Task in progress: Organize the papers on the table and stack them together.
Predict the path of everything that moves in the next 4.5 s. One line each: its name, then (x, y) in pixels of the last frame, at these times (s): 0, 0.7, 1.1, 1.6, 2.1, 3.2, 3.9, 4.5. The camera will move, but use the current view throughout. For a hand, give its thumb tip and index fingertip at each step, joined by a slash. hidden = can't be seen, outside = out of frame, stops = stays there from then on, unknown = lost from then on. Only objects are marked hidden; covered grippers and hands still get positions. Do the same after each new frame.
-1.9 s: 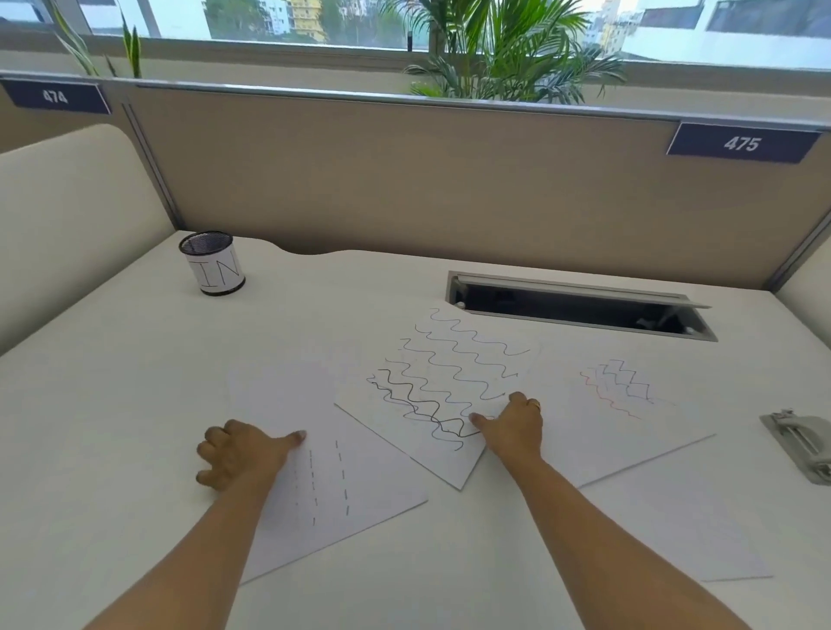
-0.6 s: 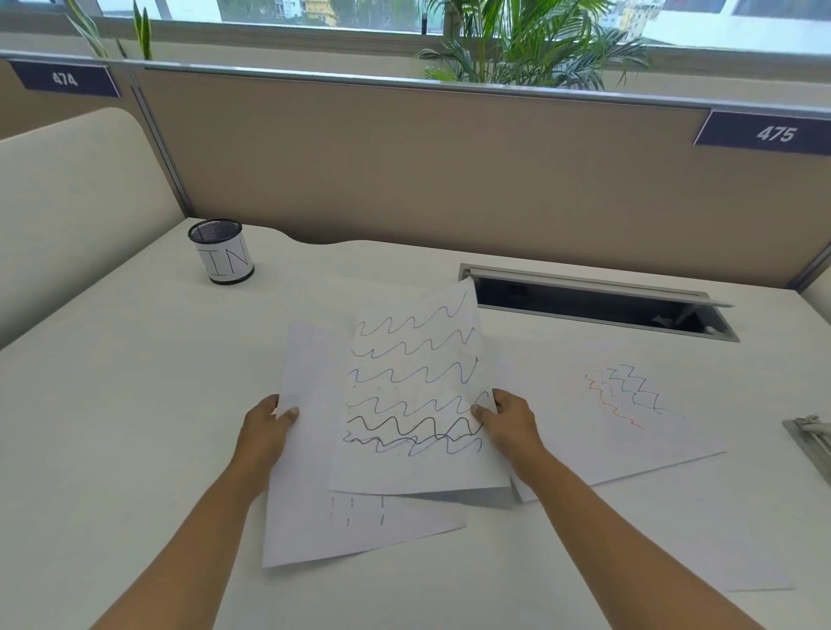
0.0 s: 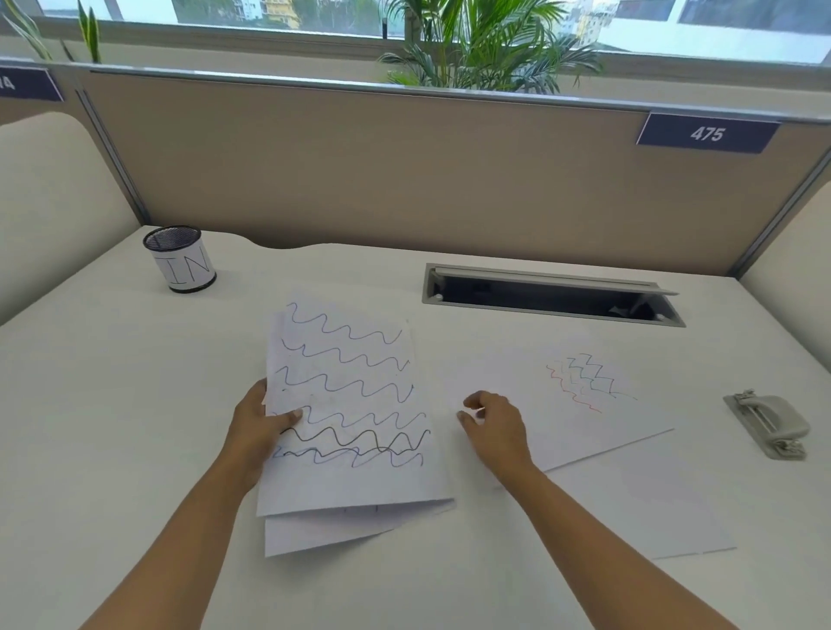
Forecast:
white paper with dashed lines: (325, 530) (359, 520) (367, 529) (362, 528) (367, 525) (371, 521) (389, 524) (385, 542)
white paper with blue and black wavy lines: (348, 405) (377, 388) (384, 404) (377, 401) (379, 401) (386, 405) (400, 411) (415, 451)
white paper with small colored zigzags: (558, 403) (515, 399) (514, 399) (498, 401) (553, 416) (544, 410) (548, 337) (460, 343)
blank white paper: (643, 496) (643, 496) (643, 496) (643, 496) hidden (597, 503) (663, 475) (550, 524)
left hand: (303, 415)/(292, 379) (332, 405)/(324, 370) (338, 417)/(330, 383) (332, 414)/(324, 383) (338, 411)/(330, 381) (344, 412)/(336, 382) (358, 418)/(347, 386) (372, 434)/(361, 400)
right hand: (463, 407)/(466, 399) (498, 436)/(488, 416) (506, 431)/(562, 419) (555, 423)/(567, 393) (609, 387)/(600, 380) (586, 404)/(610, 395) (584, 325)/(592, 323) (513, 339)/(523, 332)

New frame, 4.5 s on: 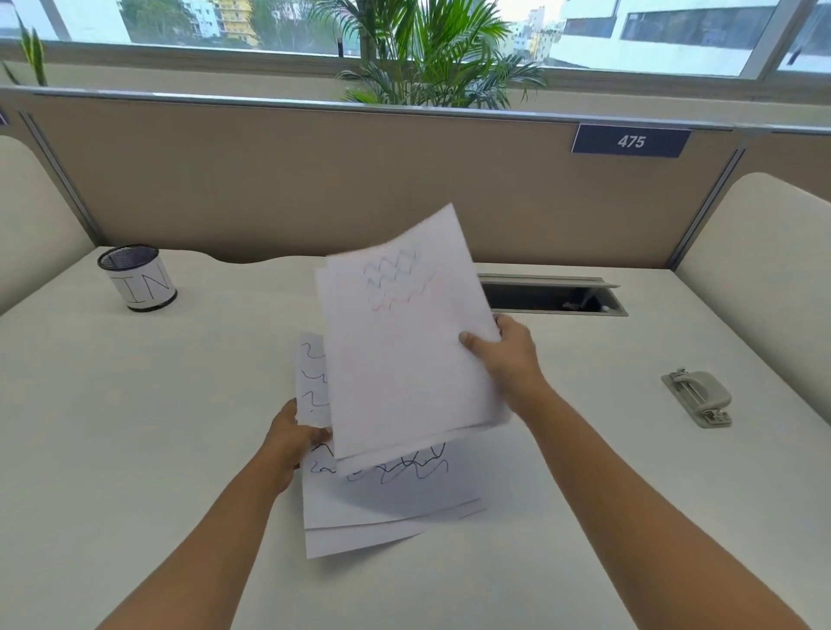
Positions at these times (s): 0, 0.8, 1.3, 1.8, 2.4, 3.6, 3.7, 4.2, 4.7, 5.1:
white paper with small colored zigzags: (408, 338) (397, 415) (420, 352) (411, 342) (414, 346) (411, 348) (412, 348) (419, 350) (416, 348) (405, 340)
left hand: (336, 435)/(325, 403) (349, 412)/(339, 381) (368, 366)/(368, 334) (369, 356)/(365, 325) (379, 348)/(371, 325) (342, 259)/(363, 275) (343, 260)/(362, 275) (385, 358)/(377, 338) (388, 365)/(371, 337) (371, 355)/(362, 341)
right hand: (460, 333)/(470, 326) (448, 409)/(457, 407) (465, 356)/(464, 351) (455, 348)/(463, 336) (456, 345)/(465, 331) (536, 244)/(502, 268) (538, 245)/(504, 272) (466, 340)/(468, 337) (458, 346)/(467, 335) (458, 383)/(458, 386)

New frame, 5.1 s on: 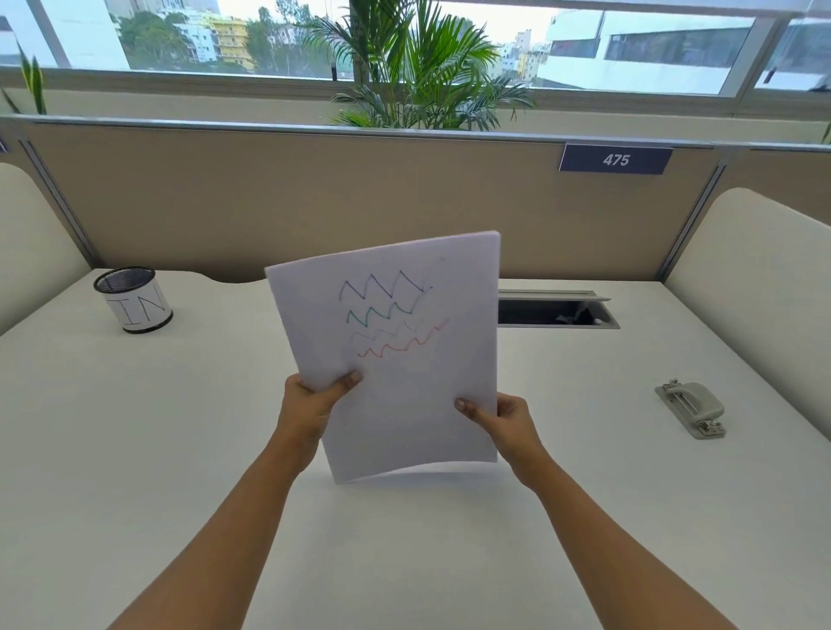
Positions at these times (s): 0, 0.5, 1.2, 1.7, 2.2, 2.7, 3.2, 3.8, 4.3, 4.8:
white paper with small colored zigzags: (400, 359) (376, 338) (415, 349) (405, 372) (408, 392) (406, 400) (403, 385) (417, 343) (427, 328) (408, 365)
left hand: (367, 374)/(358, 360) (349, 370)/(334, 350) (312, 384)/(310, 360) (332, 386)/(323, 362) (332, 385)/(326, 367) (330, 394)/(327, 373) (321, 383)/(321, 369) (352, 384)/(347, 368) (358, 390)/(358, 371) (368, 377)/(361, 362)
right hand: (454, 400)/(454, 403) (466, 401)/(464, 379) (490, 371)/(499, 353) (480, 376)/(489, 357) (483, 384)/(491, 369) (482, 397)/(489, 381) (500, 407)/(497, 397) (449, 390)/(447, 373) (470, 363)/(466, 355) (452, 376)/(450, 372)

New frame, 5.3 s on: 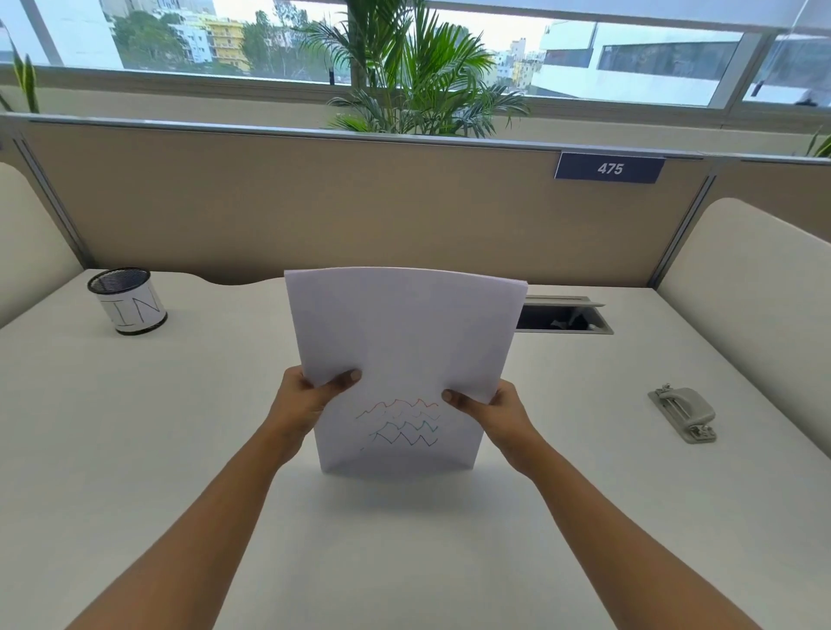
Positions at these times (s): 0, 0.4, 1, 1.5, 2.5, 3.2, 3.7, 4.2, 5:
white paper with small colored zigzags: (403, 372) (367, 341) (370, 330) (413, 343) (404, 391) (406, 399) (380, 373) (391, 381) (412, 398)
left hand: (365, 371)/(359, 366) (328, 355)/(326, 341) (338, 361)/(329, 345) (313, 398)/(310, 375) (330, 401)/(324, 380) (337, 397)/(329, 379) (316, 390)/(314, 376) (343, 408)/(332, 399) (346, 424)/(345, 397)
right hand: (441, 390)/(444, 377) (463, 409)/(460, 402) (441, 406)/(445, 383) (493, 392)/(492, 374) (487, 392)/(490, 376) (481, 403)/(486, 385) (485, 408)/(493, 404) (441, 423)/(435, 416) (475, 407)/(467, 398)

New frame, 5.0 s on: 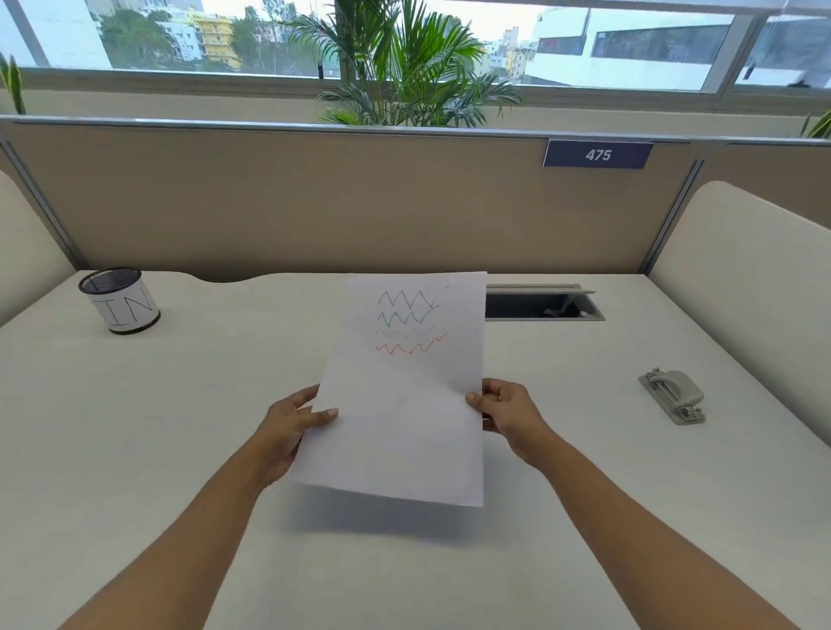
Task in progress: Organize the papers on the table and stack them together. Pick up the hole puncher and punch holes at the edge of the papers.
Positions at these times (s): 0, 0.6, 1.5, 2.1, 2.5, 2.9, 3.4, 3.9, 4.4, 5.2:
white paper with small colored zigzags: (403, 387) (403, 404) (465, 400) (485, 402) (485, 402) (461, 397) (392, 417) (369, 429) (371, 430) (392, 374)
gray hole puncher: (673, 395) (673, 395) (679, 387) (677, 381) (676, 390) (634, 390) (528, 413) (489, 422) (486, 424) (490, 390)
left hand: (338, 414)/(337, 389) (361, 396)/(360, 390) (430, 389)/(428, 384) (452, 390)/(451, 385) (450, 388)/(449, 383) (425, 387)/(426, 382) (353, 405)/(354, 402) (327, 418)/(327, 415) (330, 417)/(329, 414) (351, 362)/(356, 357)
right hand: (465, 394)/(457, 386) (467, 398)/(459, 398) (637, 382)/(658, 370) (650, 390)/(683, 383) (646, 391)/(685, 385) (605, 381)/(616, 386) (515, 411)/(511, 408) (481, 412)/(497, 397) (486, 412)/(491, 424) (497, 396)/(492, 388)

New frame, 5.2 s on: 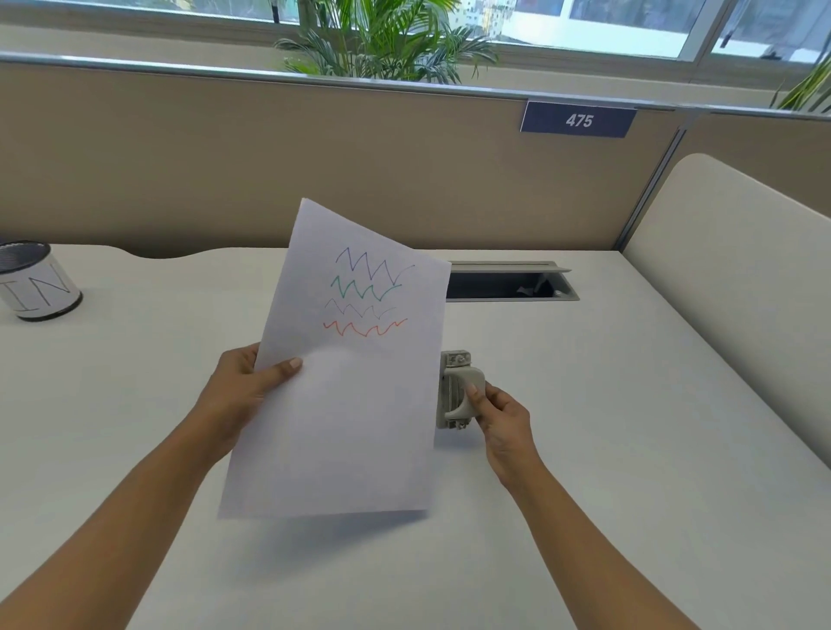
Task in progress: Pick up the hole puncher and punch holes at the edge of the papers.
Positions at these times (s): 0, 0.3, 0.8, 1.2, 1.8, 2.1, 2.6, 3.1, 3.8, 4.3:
white paper with small colored zigzags: (348, 370) (353, 370) (357, 367) (363, 363) (372, 377) (374, 384) (376, 390) (381, 396) (368, 385) (356, 363)
left hand: (300, 358)/(305, 351) (306, 357)/(312, 353) (307, 352)/(315, 353) (311, 344)/(320, 348) (322, 354)/(333, 357) (321, 358)/(335, 365) (323, 356)/(340, 354) (335, 354)/(350, 329) (312, 359)/(325, 362) (308, 353)/(318, 356)
right hand: (467, 388)/(462, 378) (467, 388)/(461, 377) (465, 386)/(462, 375) (467, 387)/(464, 376) (465, 384)/(463, 372) (465, 378)/(463, 372) (463, 375)/(463, 371) (461, 369)/(465, 367) (466, 373)/(471, 377) (472, 376)/(476, 384)

